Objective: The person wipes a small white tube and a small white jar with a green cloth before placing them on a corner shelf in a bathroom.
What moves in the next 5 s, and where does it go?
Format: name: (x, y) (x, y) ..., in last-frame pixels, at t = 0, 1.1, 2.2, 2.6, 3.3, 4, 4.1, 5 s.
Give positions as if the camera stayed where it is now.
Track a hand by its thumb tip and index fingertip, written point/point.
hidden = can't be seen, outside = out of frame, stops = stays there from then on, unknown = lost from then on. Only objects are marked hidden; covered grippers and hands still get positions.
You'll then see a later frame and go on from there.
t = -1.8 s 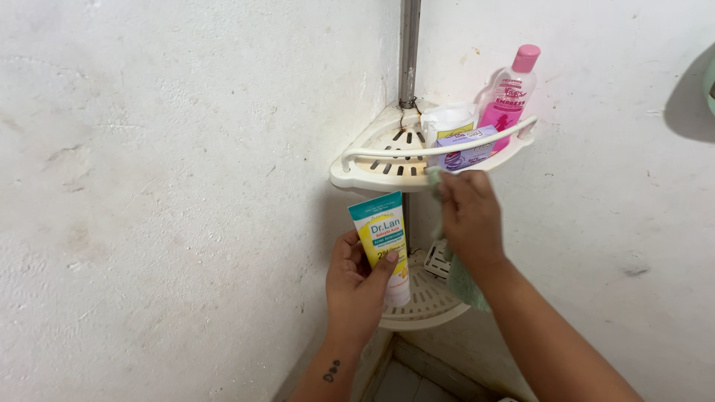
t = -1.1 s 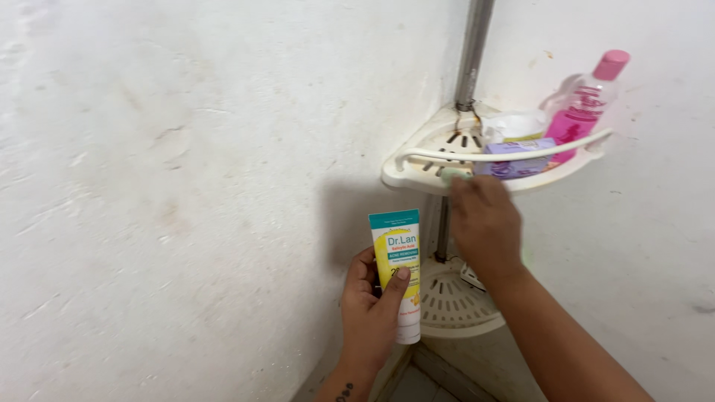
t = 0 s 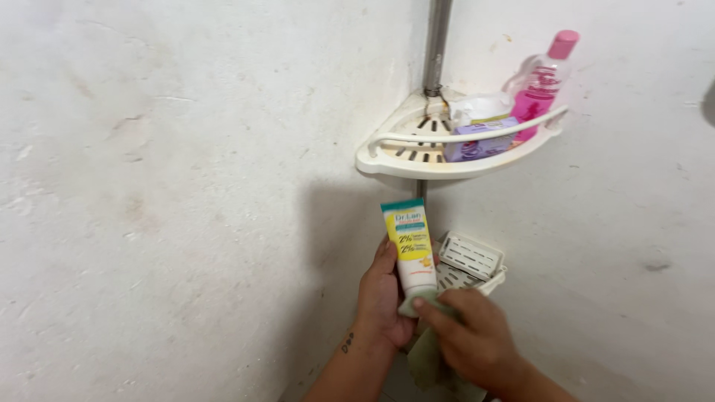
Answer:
white and yellow tube with teal end: (411, 249) outside (529, 64) (524, 67) stops
light green cloth: (430, 357) (476, 349) (508, 360) (501, 355) (492, 348) (493, 351) (497, 352) (503, 355)
white and yellow sachet: (483, 112) (483, 112) (483, 112) (485, 108) (438, 115) (440, 120) stops
purple soap box: (483, 141) (483, 141) (483, 141) (483, 141) (483, 141) (479, 145) (472, 146) (438, 142)
left hand: (389, 243)/(411, 232) outside (499, 84)/(478, 66) (475, 125)/(455, 102) (404, 106)/(400, 102) (498, 131)/(487, 114) (499, 127)/(498, 117) (439, 124)/(471, 118)
right hand: (432, 323)/(414, 305) (480, 306)/(464, 305) (519, 323)/(500, 320) (511, 316)/(493, 314) (499, 306)/(482, 306) (499, 306)/(481, 304) (505, 307)/(486, 306) (512, 309)/(492, 310)

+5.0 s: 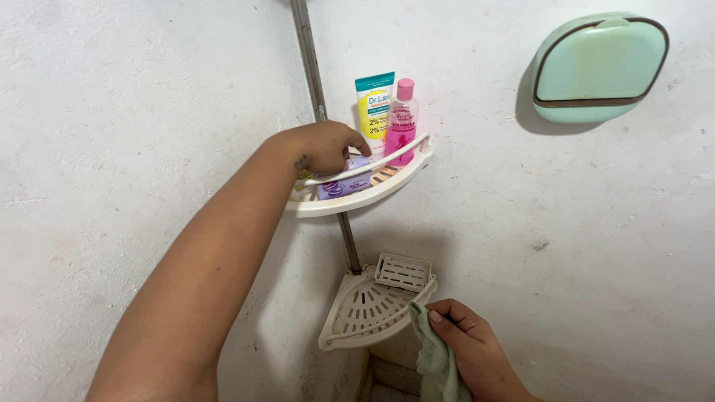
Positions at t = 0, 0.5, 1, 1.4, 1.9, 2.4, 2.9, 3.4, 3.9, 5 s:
light green cloth: (435, 357) (426, 354) (386, 278) (379, 304) (415, 312) (436, 334) (460, 351) (565, 393) outside outside
white and yellow sachet: (302, 181) (293, 192) (296, 184) (306, 155) (308, 171) (316, 168) stops
purple soap box: (343, 180) (339, 182) (339, 182) (325, 184) (332, 190) stops
left hand: (338, 164)/(368, 154) (307, 172)/(297, 167) (307, 166)/(310, 161) (321, 165)/(315, 140) (340, 140)/(319, 138) (314, 158)/(317, 136) (388, 126)/(379, 105) (590, 201)/(591, 193) outside unknown
right hand: (435, 313)/(421, 318) (419, 303)/(406, 303) (365, 208)/(374, 178) (353, 214)/(362, 184) (389, 230)/(380, 222) (422, 251)/(411, 254) (460, 261)/(449, 263) (588, 287)/(573, 281) outside/(711, 324) outside

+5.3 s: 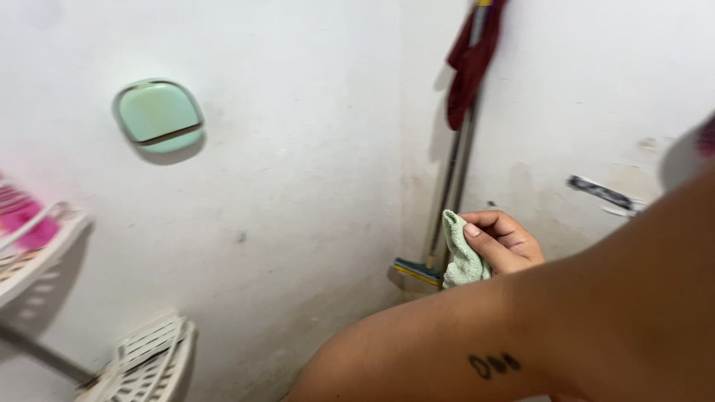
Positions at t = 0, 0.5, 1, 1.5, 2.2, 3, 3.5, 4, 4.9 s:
light green cloth: (463, 257) (542, 283) (637, 357) (693, 355) (677, 396) outside outside outside outside
small white jar with blue label: hidden hidden outside outside outside outside outside outside (485, 302)
left hand: (611, 327)/(565, 159) outside/(658, 140) outside outside outside outside outside outside (487, 336)/(466, 258)
right hand: (470, 228)/(460, 220) (554, 242)/(542, 232) outside/(698, 215) outside outside/(701, 302) outside outside outside (500, 336)/(496, 321)

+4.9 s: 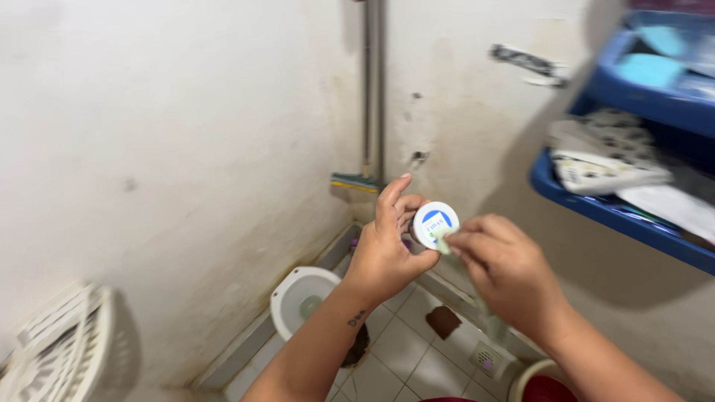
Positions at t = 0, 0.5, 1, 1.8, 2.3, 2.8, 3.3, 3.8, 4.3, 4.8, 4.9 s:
light green cloth: (487, 313) (362, 260) (226, 336) (148, 361) (99, 400) (133, 385) (140, 367) (129, 379) (152, 366) (134, 367) (108, 384)
small white jar with blue label: (435, 226) (265, 260) (112, 317) outside outside outside outside outside outside (44, 380) (53, 384)
left hand: (440, 249)/(406, 173) (302, 259)/(279, 232) (149, 292)/(149, 274) (35, 350)/(21, 320) (22, 368)/outside (91, 363)/(32, 342) (39, 376)/(7, 354) (6, 376)/(8, 345) outside/(31, 339) (22, 383)/(72, 337) (20, 390)/(87, 334)
right hand: (453, 247)/(447, 233) (344, 205)/(337, 201) (206, 288)/(191, 270) (97, 289)/(89, 275) (111, 347)/(53, 361) (86, 343)/(33, 359) (98, 327)/(53, 333) (82, 339)/(30, 342) (99, 314)/(66, 303) (96, 325)/(49, 329) (93, 354)/(34, 376)

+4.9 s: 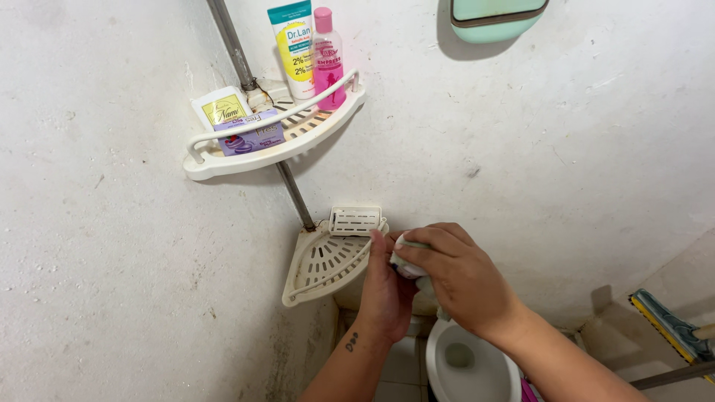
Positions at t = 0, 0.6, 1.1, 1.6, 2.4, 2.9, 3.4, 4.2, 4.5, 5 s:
light green cloth: (429, 288) (456, 319) (430, 312) (461, 310) (437, 309) (430, 291) (433, 320) (431, 304) (427, 311) (438, 293)
small white jar with blue label: (406, 256) (418, 270) (407, 259) (430, 245) (410, 230) (412, 235) (412, 228) (401, 222) (402, 223) (386, 225)
left hand: (374, 235)/(413, 235) (389, 243)/(423, 250) (382, 238)/(409, 243) (404, 233)/(421, 218) (396, 225)/(392, 218) (397, 227)/(402, 227) (403, 228)/(403, 224) (396, 225)/(398, 220) (391, 224)/(396, 217) (366, 225)/(380, 207)
right hand: (434, 260)/(407, 243) (431, 256)/(412, 242) (438, 266)/(430, 250) (457, 237)/(449, 219) (444, 267)/(435, 253) (437, 264)/(433, 251) (435, 262)/(431, 251) (432, 251)/(428, 240) (432, 248)/(427, 238) (447, 233)/(442, 219)

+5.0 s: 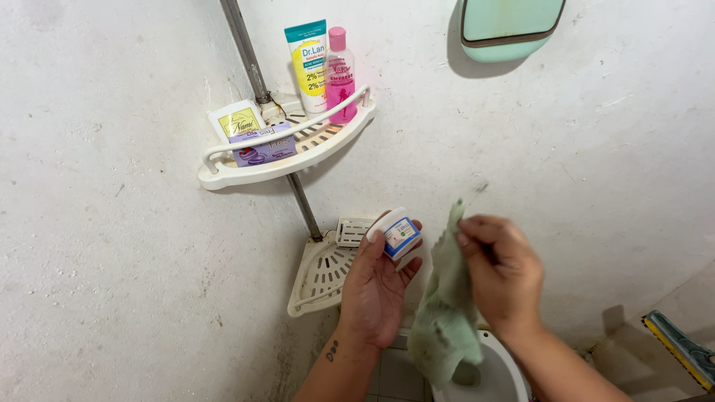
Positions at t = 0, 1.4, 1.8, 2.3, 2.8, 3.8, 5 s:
light green cloth: (446, 304) (435, 319) (417, 286) (440, 288) (426, 305) (396, 326) (267, 265)
small white jar with blue label: (395, 234) (399, 252) (392, 237) (398, 247) (406, 251) (376, 233) (242, 279)
left hand: (376, 234)/(390, 217) (410, 272)/(379, 217) (395, 251)/(376, 220) (407, 261)/(376, 226) (412, 267)/(381, 225) (392, 249)/(369, 223) (221, 275)/(234, 266)
right hand: (456, 245)/(451, 230) (403, 237)/(388, 234) (427, 213)/(415, 202) (430, 225)/(420, 213) (418, 227)/(402, 223) (386, 253)/(382, 241) (225, 202)/(204, 183)

